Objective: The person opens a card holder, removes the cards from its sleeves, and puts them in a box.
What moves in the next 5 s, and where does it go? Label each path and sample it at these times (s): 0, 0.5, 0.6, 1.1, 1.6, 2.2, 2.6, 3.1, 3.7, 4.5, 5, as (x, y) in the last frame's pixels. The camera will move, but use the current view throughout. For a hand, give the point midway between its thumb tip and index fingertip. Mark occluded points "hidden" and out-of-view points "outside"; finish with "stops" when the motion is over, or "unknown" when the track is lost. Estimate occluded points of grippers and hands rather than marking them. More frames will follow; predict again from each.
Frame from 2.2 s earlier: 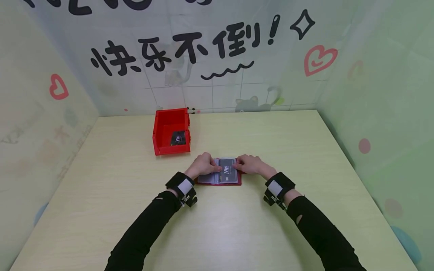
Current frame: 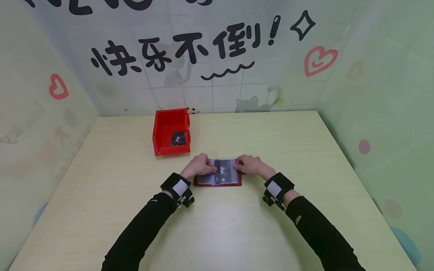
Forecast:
black VIP card: (223, 172) (218, 171) (217, 171) (213, 170) (209, 165) (183, 139) (172, 133) (173, 134) (177, 136) stops
left hand: (212, 167) (208, 168) (207, 168) (206, 168) (201, 159) (175, 136) (166, 132) (168, 133) (174, 137) (182, 146) (181, 141)

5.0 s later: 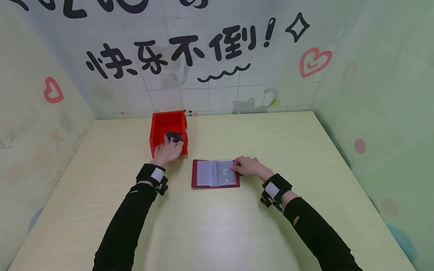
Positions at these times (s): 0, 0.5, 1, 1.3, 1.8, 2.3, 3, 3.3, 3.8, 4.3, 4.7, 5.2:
left hand: (179, 143) (178, 143) (178, 145) (182, 140) (219, 170) (222, 172) (220, 171) (218, 165) (209, 157) (205, 159) (208, 164) (213, 169)

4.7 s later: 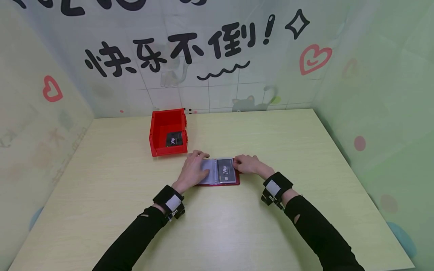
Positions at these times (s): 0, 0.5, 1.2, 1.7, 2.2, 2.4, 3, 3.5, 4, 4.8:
left hand: (207, 162) (213, 167) stops

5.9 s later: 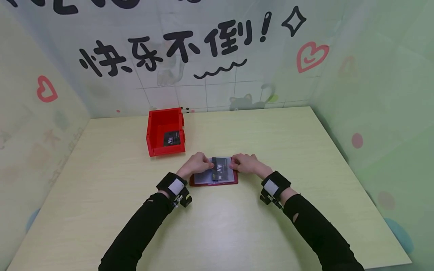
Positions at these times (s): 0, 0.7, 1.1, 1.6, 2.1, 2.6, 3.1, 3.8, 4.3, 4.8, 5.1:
black VIP card: (220, 169) (213, 168) (210, 168) (206, 163) (188, 145) (170, 130) (167, 132) (172, 135) stops
left hand: (209, 164) (206, 164) (203, 162) (199, 157) (182, 140) (164, 129) (164, 132) (173, 139) (176, 141) stops

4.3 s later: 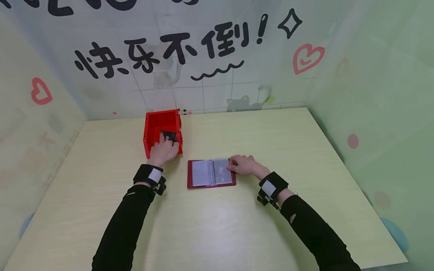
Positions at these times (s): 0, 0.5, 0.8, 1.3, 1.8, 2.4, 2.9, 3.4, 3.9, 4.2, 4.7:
left hand: (174, 143) (175, 144) (175, 144) (179, 138) (216, 164) (222, 172) (219, 167) (210, 156) (202, 160) (200, 163) (202, 165)

